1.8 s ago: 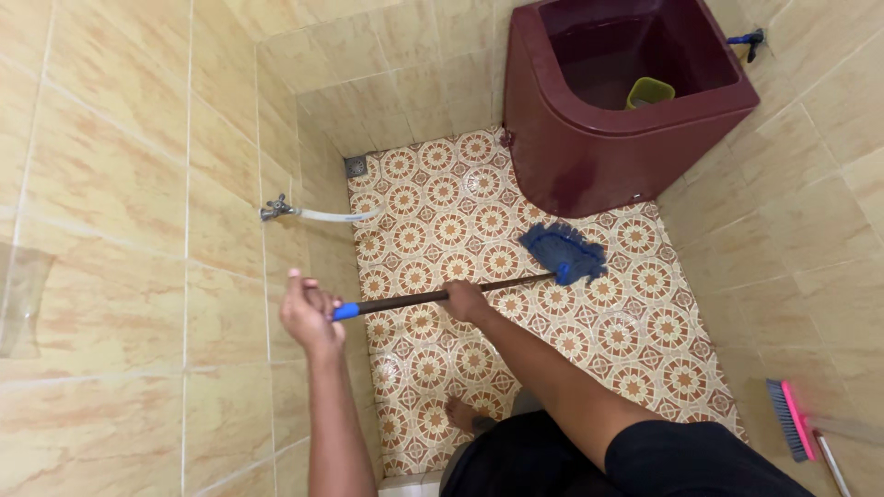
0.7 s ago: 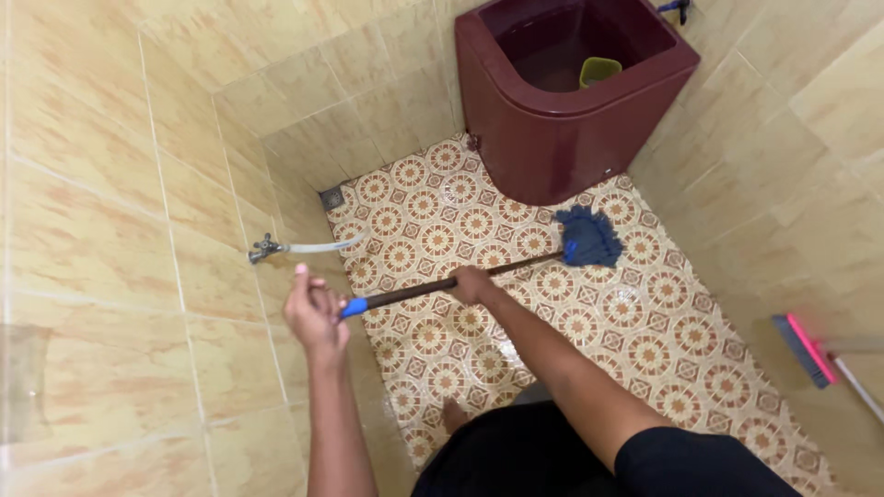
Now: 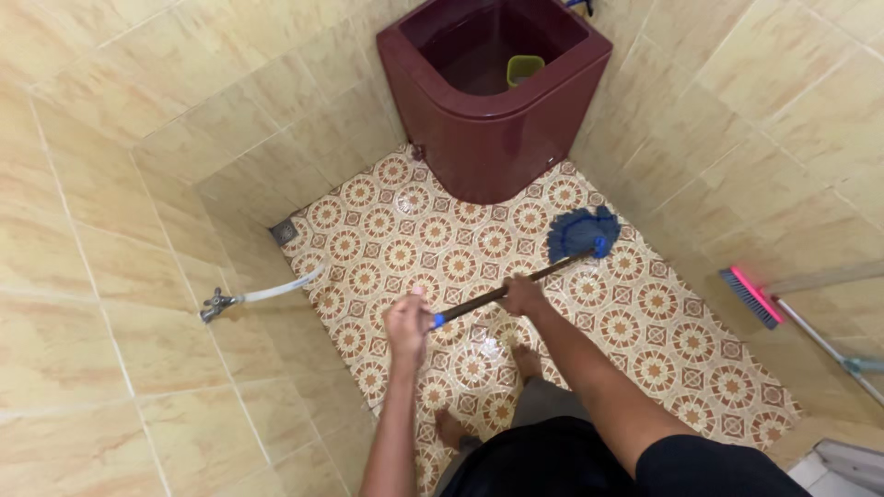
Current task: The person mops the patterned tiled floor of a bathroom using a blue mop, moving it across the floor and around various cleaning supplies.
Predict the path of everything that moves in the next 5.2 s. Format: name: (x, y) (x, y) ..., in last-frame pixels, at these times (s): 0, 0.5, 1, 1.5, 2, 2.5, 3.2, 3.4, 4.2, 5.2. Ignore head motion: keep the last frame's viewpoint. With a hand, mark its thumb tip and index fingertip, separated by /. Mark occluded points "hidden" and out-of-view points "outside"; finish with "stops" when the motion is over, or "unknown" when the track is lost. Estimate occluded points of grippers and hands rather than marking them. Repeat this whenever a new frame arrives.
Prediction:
blue mop with dark handle: (547, 271) (530, 285) (464, 316) (567, 299) (543, 317) (427, 317) (519, 267) (527, 275) (522, 479) (577, 366)
left hand: (418, 291)/(425, 311) (367, 313)/(376, 327) (245, 363)/(273, 370) (428, 300)/(438, 316) (376, 328)/(390, 341) (211, 402)/(238, 407) (382, 336)/(399, 341) (399, 366)/(419, 367) outside outside
right hand: (494, 303)/(504, 291) (479, 314)/(484, 306) (403, 346)/(413, 339) (509, 318)/(517, 314) (493, 338)/(497, 328) (387, 354)/(387, 348) (484, 308)/(487, 300) (499, 316)/(499, 302) outside (573, 400)/(568, 393)

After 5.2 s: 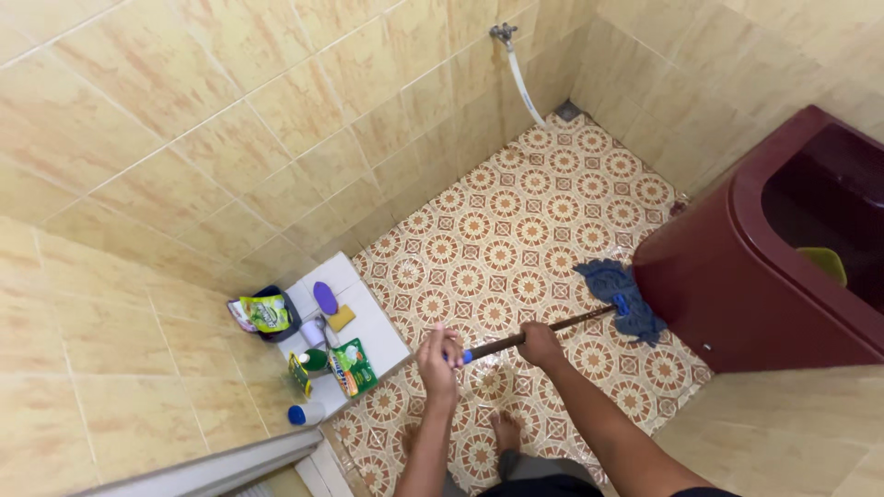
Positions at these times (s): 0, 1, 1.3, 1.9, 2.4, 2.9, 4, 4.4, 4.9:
blue mop with dark handle: (566, 323) (434, 414) (517, 395) (508, 405) (388, 431) (524, 358) (453, 305) (529, 251) (574, 196)
left hand: (437, 327)/(455, 340) (227, 488)/outside (370, 424)/(387, 443) (325, 452)/(342, 454) outside (377, 385)/(399, 401) (261, 353)/(293, 360) (387, 271)/(406, 282) (481, 209)/(496, 224)
right hand: (517, 344)/(521, 339) (384, 435)/(389, 430) (465, 411)/(470, 406) (453, 416)/(457, 415) (337, 453)/(336, 447) (469, 385)/(477, 375) (395, 342)/(407, 340) (477, 285)/(482, 277) (528, 238)/(542, 220)

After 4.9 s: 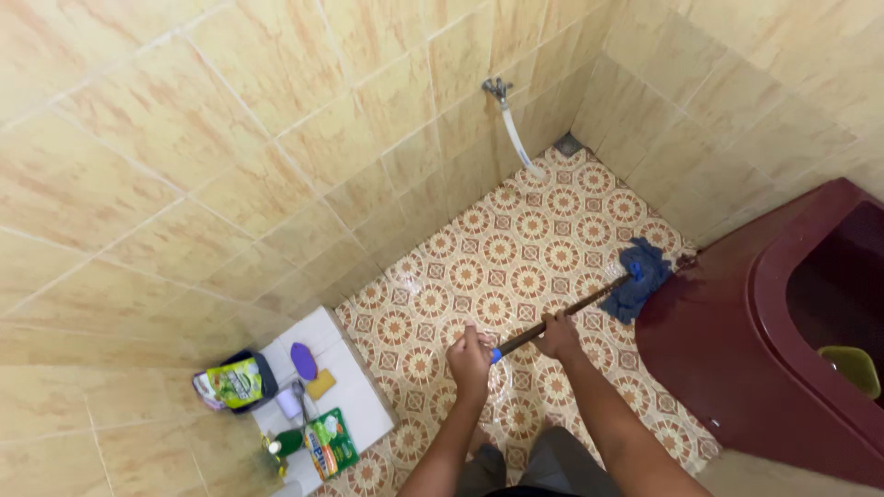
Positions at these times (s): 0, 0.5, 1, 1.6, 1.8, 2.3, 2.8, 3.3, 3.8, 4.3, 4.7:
blue mop with dark handle: (580, 304) (605, 265) (677, 223) (577, 271) (540, 295) (584, 235) (582, 194) (501, 179) (572, 142) (567, 170) (568, 266)
left hand: (473, 326)/(490, 345) (486, 276)/(501, 290) (596, 219)/(609, 233) (429, 291)/(450, 294) (376, 344)/(400, 348) (473, 282)/(490, 287) (457, 225)/(483, 221) (401, 234)/(431, 240) (519, 187)/(540, 196) (457, 204)/(485, 212) (413, 317)/(436, 323)
right hand: (527, 340)/(543, 316) (554, 291)/(555, 287) (615, 239)/(623, 241) (512, 298)/(510, 298) (476, 331)/(481, 326) (539, 275)/(538, 268) (526, 234)/(513, 210) (469, 242)/(467, 240) (551, 201)/(547, 193) (512, 224)/(518, 219) (504, 306)/(511, 302)

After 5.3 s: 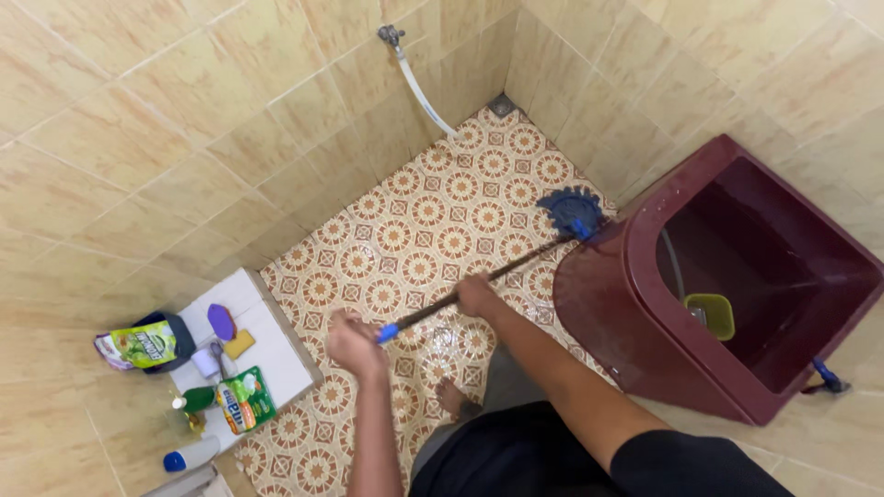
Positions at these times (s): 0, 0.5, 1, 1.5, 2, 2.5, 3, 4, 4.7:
blue mop with dark handle: (504, 269) (521, 255) (585, 220) (471, 257) (380, 308) (493, 231) (537, 210) (440, 238) (533, 191)
left hand: (339, 309)/(357, 322) (343, 290)/(365, 295) (459, 267)/(480, 269) (287, 327)/(314, 326) (151, 399)/(185, 396) (365, 259)/(387, 270) (415, 239)/(437, 249) (280, 232)/(296, 248) (434, 205)/(445, 222)
right hand: (460, 304)/(456, 302) (463, 293)/(465, 290) (540, 260)/(538, 256) (413, 294)/(422, 295) (334, 342)/(338, 344) (450, 269)/(455, 263) (496, 249)/(501, 243) (396, 265)/(397, 266) (492, 230)/(497, 222)

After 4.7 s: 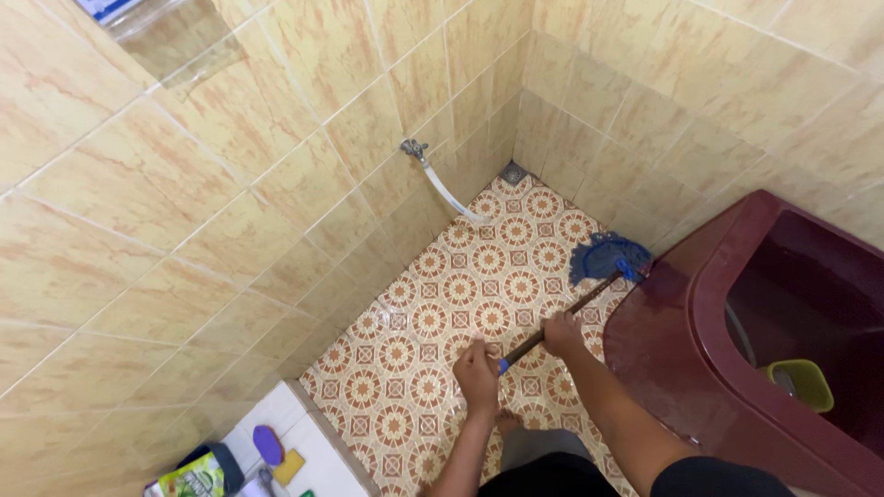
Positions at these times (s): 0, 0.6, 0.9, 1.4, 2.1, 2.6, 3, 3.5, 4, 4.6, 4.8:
blue mop with dark handle: (580, 304) (421, 357) (375, 388) (442, 343) (455, 317) (352, 336) (363, 287) (462, 196) (467, 244) (499, 334) (542, 370)
left hand: (481, 340)/(496, 358) (223, 421)/(251, 429) (187, 473)/(212, 484) (322, 394)/(337, 407) (328, 362)/(344, 371) (205, 421)/(230, 427) (217, 346)/(240, 356) (380, 230)/(394, 239) (334, 188)/(346, 205) (400, 204)/(401, 222) (461, 241)/(459, 261)
right hand: (538, 339)/(541, 328) (380, 386)/(378, 379) (338, 421)/(345, 407) (410, 373)/(415, 363) (419, 342)/(425, 310) (332, 378)/(339, 368) (342, 327)/(345, 319) (435, 234)/(438, 223) (416, 256)/(427, 253) (447, 309)/(460, 309) (489, 341)/(498, 341)

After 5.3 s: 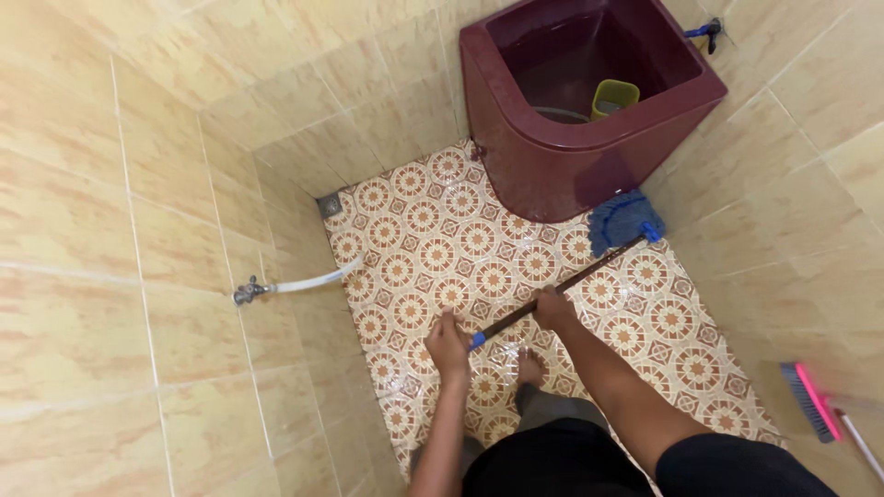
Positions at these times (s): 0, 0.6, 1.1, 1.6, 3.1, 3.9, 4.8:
blue mop with dark handle: (573, 279) (435, 298) (473, 292) (556, 278) (622, 320) (478, 319) (601, 326)
left hand: (448, 311)/(464, 323) (227, 309)/(250, 320) (308, 302)/(322, 315) (456, 317)/(466, 332) (501, 275)/(511, 301) (291, 288)/(313, 304) (494, 272)/(505, 293)
right hand: (529, 307)/(532, 301) (390, 319)/(390, 312) (424, 315)/(430, 309) (515, 311)/(519, 295) (563, 323)/(570, 312) (428, 319)/(428, 317) (549, 317)/(554, 312)

